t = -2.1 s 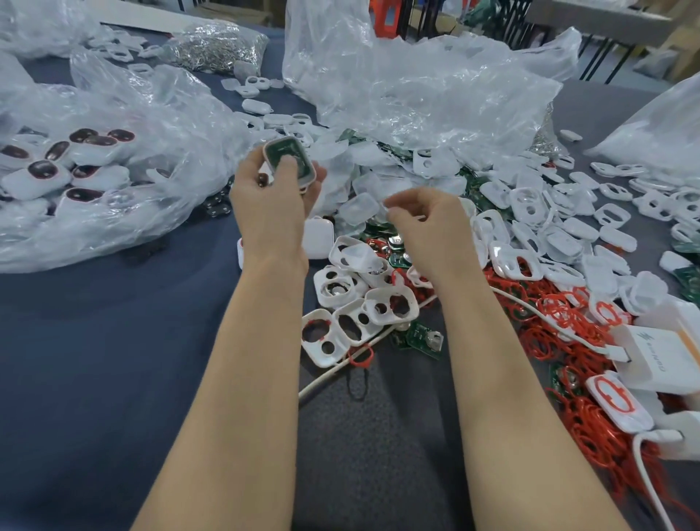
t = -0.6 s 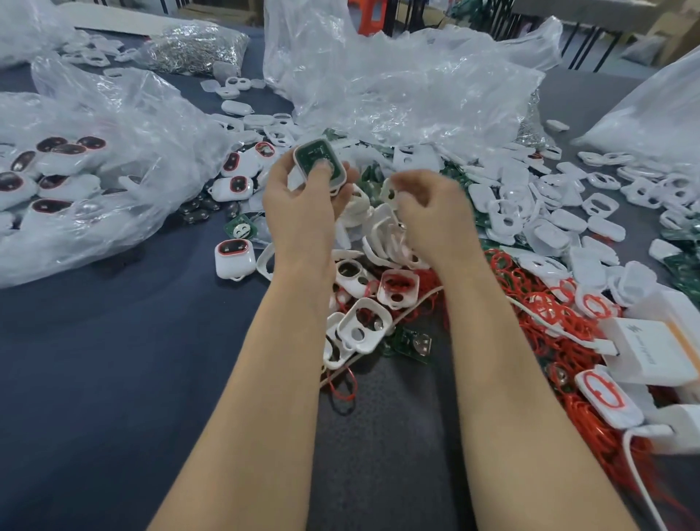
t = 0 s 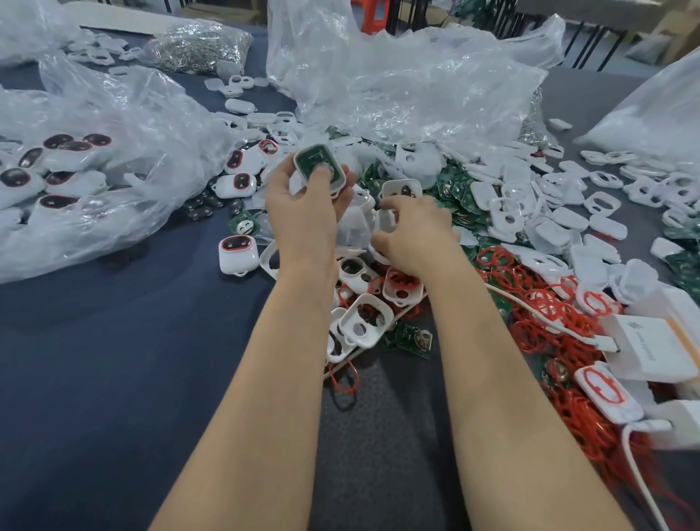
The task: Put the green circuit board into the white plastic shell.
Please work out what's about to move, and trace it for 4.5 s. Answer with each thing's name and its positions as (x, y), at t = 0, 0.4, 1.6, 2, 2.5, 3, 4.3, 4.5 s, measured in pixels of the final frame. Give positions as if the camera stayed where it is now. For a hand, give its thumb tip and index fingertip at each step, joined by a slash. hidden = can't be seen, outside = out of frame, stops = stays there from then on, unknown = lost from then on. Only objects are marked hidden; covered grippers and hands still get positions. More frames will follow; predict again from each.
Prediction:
white plastic shell: (319, 170) (350, 182) (383, 194) (388, 196) (406, 203) (381, 196) (374, 190) (375, 187)
green circuit board: (317, 165) (349, 179) (376, 184) hidden hidden hidden (372, 188) (372, 184)
white plastic back cover: (385, 221) (422, 208) (399, 187) (390, 191) (407, 199) (381, 190) (413, 188) (408, 221)
left hand: (323, 170)/(309, 153) (351, 183)/(340, 164) (372, 194)/(384, 176) (372, 191)/(386, 175) (405, 190)/(412, 175) (365, 182)/(379, 182) (372, 183)/(369, 172) (372, 178)/(368, 168)
right hand: (371, 232)/(384, 198) (422, 199)/(424, 190) (415, 183)/(414, 177) (405, 186)/(406, 189) (418, 174)/(410, 173) (372, 195)/(392, 176) (407, 202)/(419, 179) (405, 208)/(403, 198)

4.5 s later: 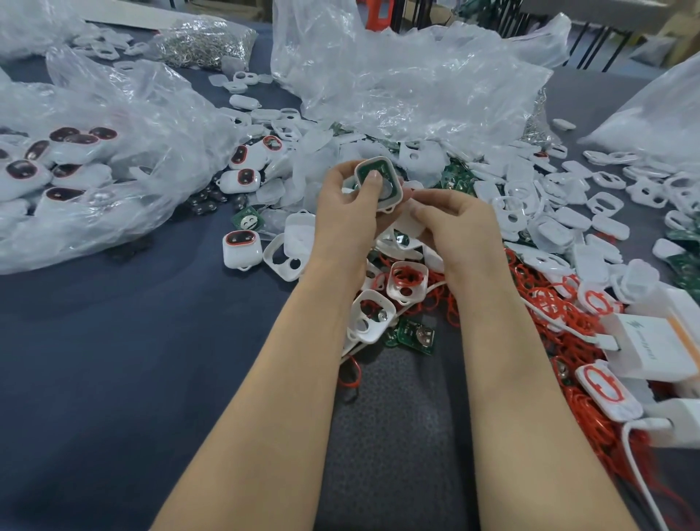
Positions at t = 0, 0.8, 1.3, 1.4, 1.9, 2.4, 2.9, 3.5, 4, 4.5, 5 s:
white plastic shell: (378, 184) (378, 185) (378, 186) (378, 187) (378, 185) (380, 184) (381, 185) (387, 190) (394, 192) (403, 198) (401, 197)
green circuit board: (376, 181) (376, 182) (377, 184) (377, 184) (377, 184) (378, 180) (379, 180) (385, 185) (393, 186) (400, 190) (401, 194)
white plastic back cover: (411, 219) (439, 171) (436, 170) (434, 170) (431, 170) (421, 191) (418, 195) hidden hidden hidden hidden
left hand: (376, 175)/(372, 165) (382, 177)/(373, 168) (374, 182)/(370, 170) (375, 182)/(369, 171) (366, 182)/(373, 172) (369, 184)/(373, 173) (373, 185)/(376, 170) (383, 189)/(386, 173) (397, 194)/(393, 176) (406, 198)/(408, 179) (392, 198)/(403, 179)
right hand: (408, 206)/(406, 196) (450, 173)/(455, 172) (445, 172)/(451, 170) (443, 172)/(450, 170) (442, 173)/(448, 169) (383, 190)/(404, 166) (387, 192)/(396, 174) (405, 175)/(404, 182) (409, 183)/(405, 181) (409, 181)/(402, 188) (426, 174)/(402, 189)

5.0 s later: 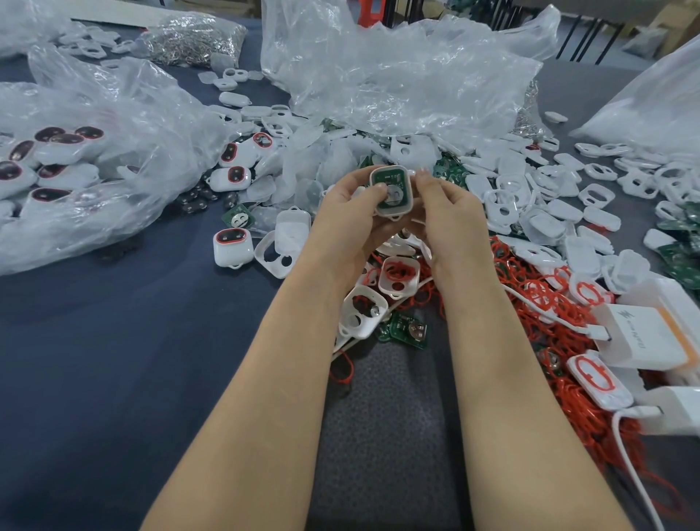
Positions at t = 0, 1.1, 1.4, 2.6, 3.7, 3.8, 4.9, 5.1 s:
white plastic shell: (392, 192) (386, 183) (375, 181) (374, 187) (393, 202) (392, 205) (375, 201) (376, 201)
green circuit board: (392, 188) (385, 177) (373, 177) hidden hidden hidden hidden hidden
white plastic back cover: hidden hidden (402, 176) (375, 182) (393, 199) (393, 202) (376, 196) (378, 197)
left hand: (383, 193)/(393, 174) (388, 189)/(390, 165) (378, 186)/(376, 163) (355, 177)/(372, 163) (375, 182)/(392, 182) (372, 190)/(393, 188) (361, 193)/(379, 190) (356, 186)/(382, 189)
right hand: (416, 168)/(392, 184) (394, 180)/(391, 176) (405, 172)/(400, 165) (390, 176)/(390, 168) (407, 185)/(398, 177) (409, 183)/(402, 181) (388, 190)/(387, 181) (389, 192)/(391, 187)

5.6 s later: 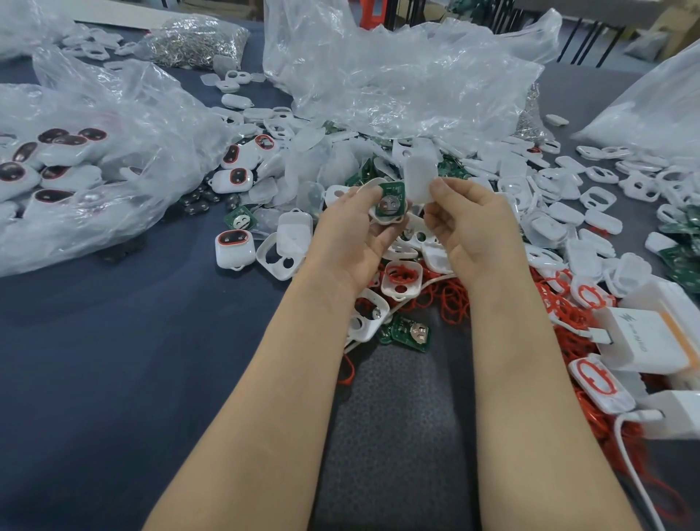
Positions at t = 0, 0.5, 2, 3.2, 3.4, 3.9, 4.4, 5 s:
white plastic shell: (386, 203) (383, 202) (397, 219) (395, 221) (395, 222) (400, 221) (400, 209) (364, 196)
green circuit board: (390, 199) (392, 197) (396, 214) (397, 217) (397, 217) (397, 217) (398, 205) (363, 193)
white plastic back cover: (420, 178) hidden hidden hidden hidden hidden hidden (435, 243)
left hand: (383, 193)/(388, 186) (380, 197)/(387, 184) (382, 203)/(400, 204) (368, 181)/(395, 203) (369, 181)/(393, 202) (395, 197)/(407, 203) (398, 207)/(408, 191) (361, 194)/(358, 180)
right hand: (429, 181)/(430, 181) (391, 193)/(399, 188) (407, 199)/(394, 192) (412, 198)/(397, 195) (410, 198)/(396, 194) (406, 197)/(393, 191) (416, 182)/(414, 181) (421, 221)/(421, 221)

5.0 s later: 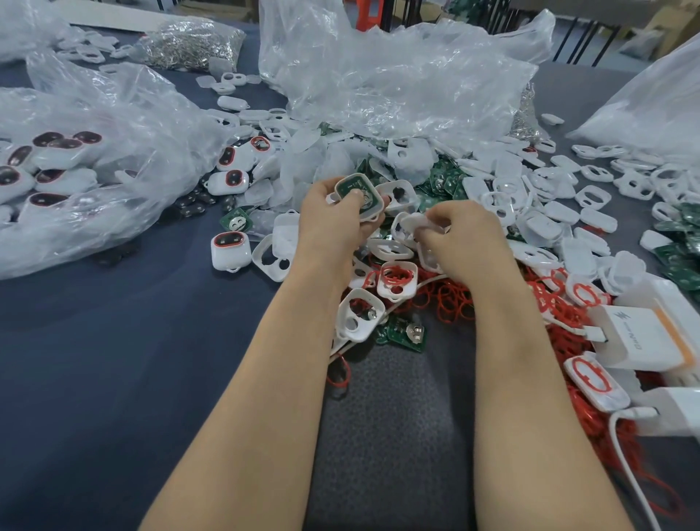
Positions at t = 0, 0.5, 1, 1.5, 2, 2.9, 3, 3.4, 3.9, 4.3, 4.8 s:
white plastic shell: (359, 197) (377, 201) (384, 207) (381, 207) (394, 202) (380, 205) (381, 206) (381, 206) (380, 204) (383, 210) (389, 202)
green circuit board: (358, 194) (375, 199) hidden hidden hidden hidden hidden hidden hidden hidden hidden
white plastic back cover: (430, 243) (406, 192) (387, 203) (382, 202) (394, 198) (383, 200) (383, 202) (382, 202) (398, 183) (435, 176) hidden
left hand: (356, 195)/(352, 181) (358, 186)/(369, 185) (370, 203)/(385, 189) (373, 184)/(381, 186) (389, 185)/(395, 185) (359, 196)/(376, 190) (361, 205)/(378, 189) (363, 199)/(373, 192) (366, 192)/(374, 191) (374, 205)/(384, 192) (380, 202)/(395, 188)
right hand: (416, 221)/(416, 221) (408, 189)/(411, 169) (394, 196)/(388, 177) (395, 187)/(388, 176) (400, 189)/(399, 184) (368, 208)/(386, 181) (378, 202)/(391, 179) (392, 192)/(399, 179) (409, 180)/(416, 165) (445, 179)/(450, 168) (392, 191)/(383, 201)

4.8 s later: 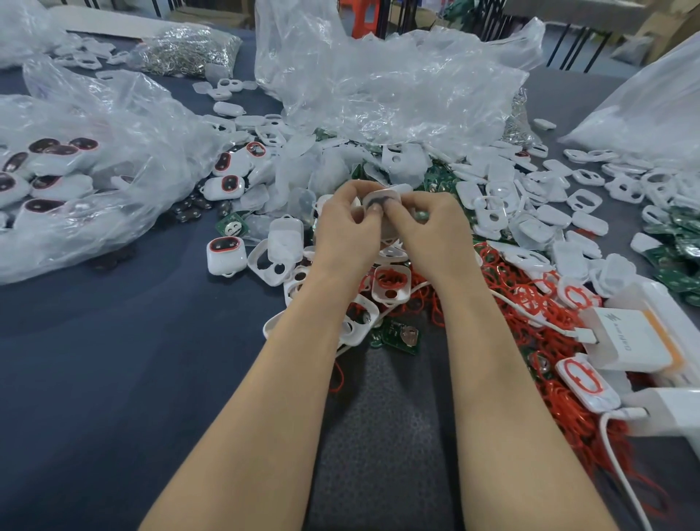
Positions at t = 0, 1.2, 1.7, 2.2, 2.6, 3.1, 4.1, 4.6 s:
white plastic shell: (382, 206) (379, 196) (385, 206) (360, 201) (350, 199) (371, 211) (362, 206) (363, 207)
white plastic back cover: hidden hidden hidden (419, 196) (412, 199) (374, 208) (372, 198) (369, 201)
translucent plastic insert: (381, 201) (379, 194) (385, 204) (360, 198) (350, 197) (353, 199) (358, 202) hidden
left hand: (373, 206)/(387, 192) (371, 206)/(381, 183) (373, 199)/(388, 189) (359, 203)/(358, 182) (348, 201)/(345, 182) (359, 214)/(370, 198) (356, 208)/(364, 192) (349, 204)/(360, 187)
right hand: (385, 195)/(376, 205) (375, 211)/(376, 201) (378, 213)/(387, 206) (413, 185)/(410, 189) (413, 205)/(416, 184) (378, 205)/(376, 184) (360, 201)/(374, 181) (356, 210)/(367, 186)

